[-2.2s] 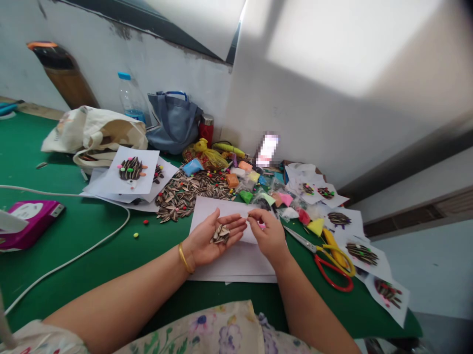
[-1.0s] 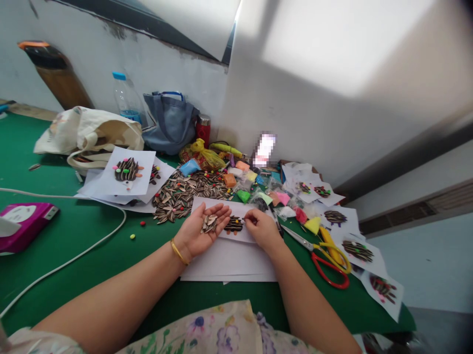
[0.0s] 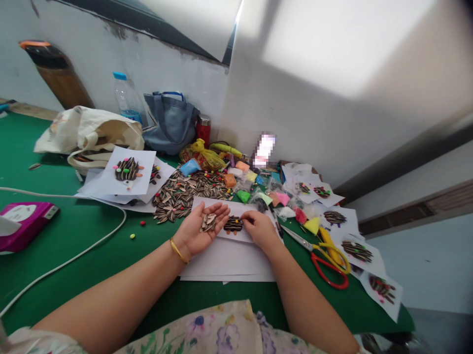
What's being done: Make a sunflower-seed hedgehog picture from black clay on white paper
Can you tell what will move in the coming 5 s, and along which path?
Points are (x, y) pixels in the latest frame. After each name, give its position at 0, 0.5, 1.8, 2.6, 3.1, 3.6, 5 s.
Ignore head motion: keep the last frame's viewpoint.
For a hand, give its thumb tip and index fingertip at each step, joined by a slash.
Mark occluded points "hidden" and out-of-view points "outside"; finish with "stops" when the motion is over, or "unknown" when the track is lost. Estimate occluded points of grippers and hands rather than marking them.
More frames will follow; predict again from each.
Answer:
left hand: (205, 203)/(219, 203) (206, 204)/(219, 204) (207, 204)/(222, 205) (207, 204)/(222, 205) (207, 204)/(222, 205) (207, 204)/(222, 205) (211, 206)/(228, 208)
right hand: (246, 220)/(240, 219) (245, 220)/(238, 220) (254, 218)/(249, 214) (247, 224)/(241, 223) (247, 225)/(243, 224) (248, 224)/(242, 223) (222, 238)/(217, 233)

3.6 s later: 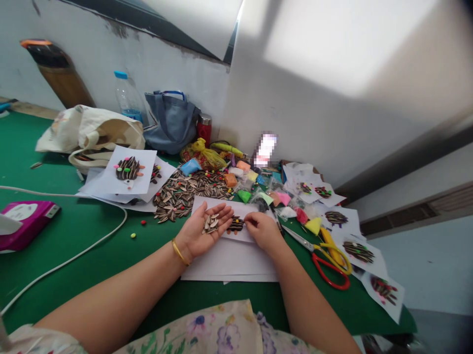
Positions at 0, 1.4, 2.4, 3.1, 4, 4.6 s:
handful of sunflower seeds: (211, 224) (215, 228) (217, 236) (211, 220) (220, 229) (217, 233)
left hand: (208, 203)/(223, 205) (212, 206)/(229, 208) (222, 211)/(234, 217) (204, 202)/(218, 202) (215, 207)/(233, 210) (219, 209)/(237, 211)
right hand: (248, 223)/(243, 223) (223, 237)/(218, 233) (224, 231)/(217, 225) (252, 227)/(247, 227) (237, 224)/(229, 221) (228, 229)/(222, 228)

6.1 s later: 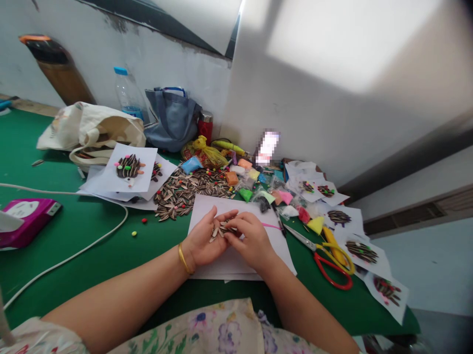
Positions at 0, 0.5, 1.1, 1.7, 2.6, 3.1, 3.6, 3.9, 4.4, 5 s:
handful of sunflower seeds: (221, 229) (219, 220) (214, 216) (208, 211) (208, 212) (207, 213) (207, 213) (208, 213) (207, 214) (211, 222)
single striped sunflower seed: hidden (251, 206) (248, 225) (245, 223) (245, 224) (246, 223) (246, 223) (247, 224) (252, 216) (246, 218)
left hand: (219, 207)/(239, 210) (211, 202)/(228, 203) (204, 199)/(220, 198) (198, 195)/(214, 194) (200, 196)/(213, 196) (199, 199)/(211, 199) (200, 199)/(212, 199) (200, 199)/(212, 199) (205, 201)/(211, 201) (219, 207)/(223, 212)
right hand: (228, 233)/(225, 230) (261, 214)/(251, 208) (251, 225)/(250, 227) (249, 225)/(249, 227) (249, 226)/(249, 228) (251, 226)/(251, 228) (250, 225)/(251, 229) (252, 226)/(251, 228) (259, 218)/(257, 221) (252, 220)/(249, 221)

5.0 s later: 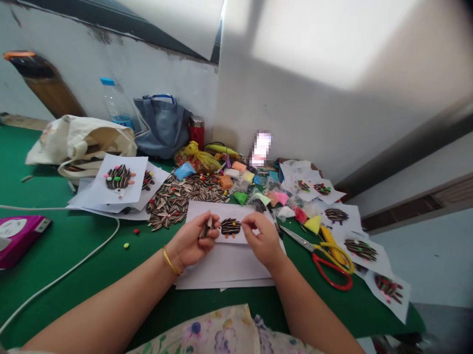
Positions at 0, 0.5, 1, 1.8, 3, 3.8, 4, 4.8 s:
handful of sunflower seeds: (205, 230) (193, 204) hidden hidden hidden hidden hidden hidden
single striped sunflower seed: (239, 223) (253, 207) hidden hidden hidden hidden hidden hidden
small bag of green clay: (240, 198) (240, 198) (240, 198) (240, 198) (234, 208) (239, 220) (238, 221) (237, 232)
left hand: (212, 213)/(216, 219) (202, 190)/(204, 193) (183, 167)/(189, 173) (207, 195)/(208, 192) (220, 211)/(220, 204) (220, 217)/(222, 218) (219, 218)/(228, 216) (231, 231)/(237, 225)
right hand: (245, 225)/(243, 226) (261, 213)/(254, 208) (270, 207)/(265, 201) (280, 202)/(276, 197) (235, 215)/(231, 206) (239, 223)/(234, 210) stops

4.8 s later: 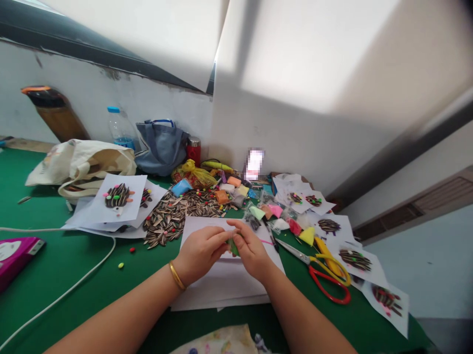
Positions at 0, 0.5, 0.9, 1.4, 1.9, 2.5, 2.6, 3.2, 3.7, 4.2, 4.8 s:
small bag of green clay: (234, 246) (232, 243) (233, 245) (231, 245) (229, 244) (245, 221) (247, 217) (240, 219) stops
tiny piece of green clay: hidden hidden hidden hidden hidden (222, 230) (223, 231) (225, 237) (227, 238) (230, 240) (230, 236)
left hand: (228, 245)/(233, 239) (228, 244)/(230, 239) (228, 246)/(230, 247) (229, 245)/(233, 245) (226, 244)/(233, 240) (221, 232)/(226, 227) (223, 234)/(226, 228) (228, 236)/(227, 235) (230, 239)/(225, 223) (232, 242)/(232, 248) (205, 216)/(225, 225)
right hand: (235, 236)/(227, 224) (234, 235)/(225, 228) (235, 235)/(226, 229) (233, 237)/(225, 230) (233, 237)/(226, 229) (247, 224)/(244, 210) (249, 222)/(248, 206) (244, 224)/(239, 215) (225, 246)/(221, 236) (223, 250)/(225, 239) (234, 242)/(229, 238)

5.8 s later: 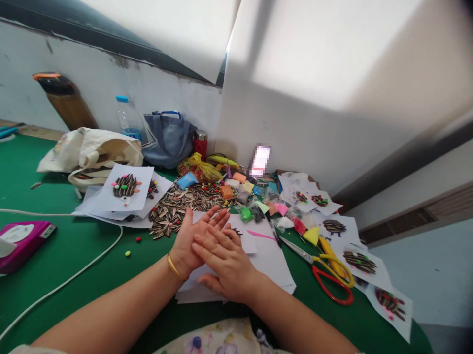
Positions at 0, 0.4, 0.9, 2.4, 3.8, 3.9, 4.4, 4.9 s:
tiny piece of green clay: hidden hidden hidden (240, 223) (229, 230) stops
left hand: (191, 206)/(216, 206) (191, 206)/(217, 205) (190, 205)/(217, 205) (211, 208)/(217, 209) (223, 234)/(222, 231) stops
right hand: (199, 279)/(194, 246) (199, 286)/(197, 244) (202, 284)/(196, 250) (241, 226)/(238, 223) (235, 230)/(231, 230) stops

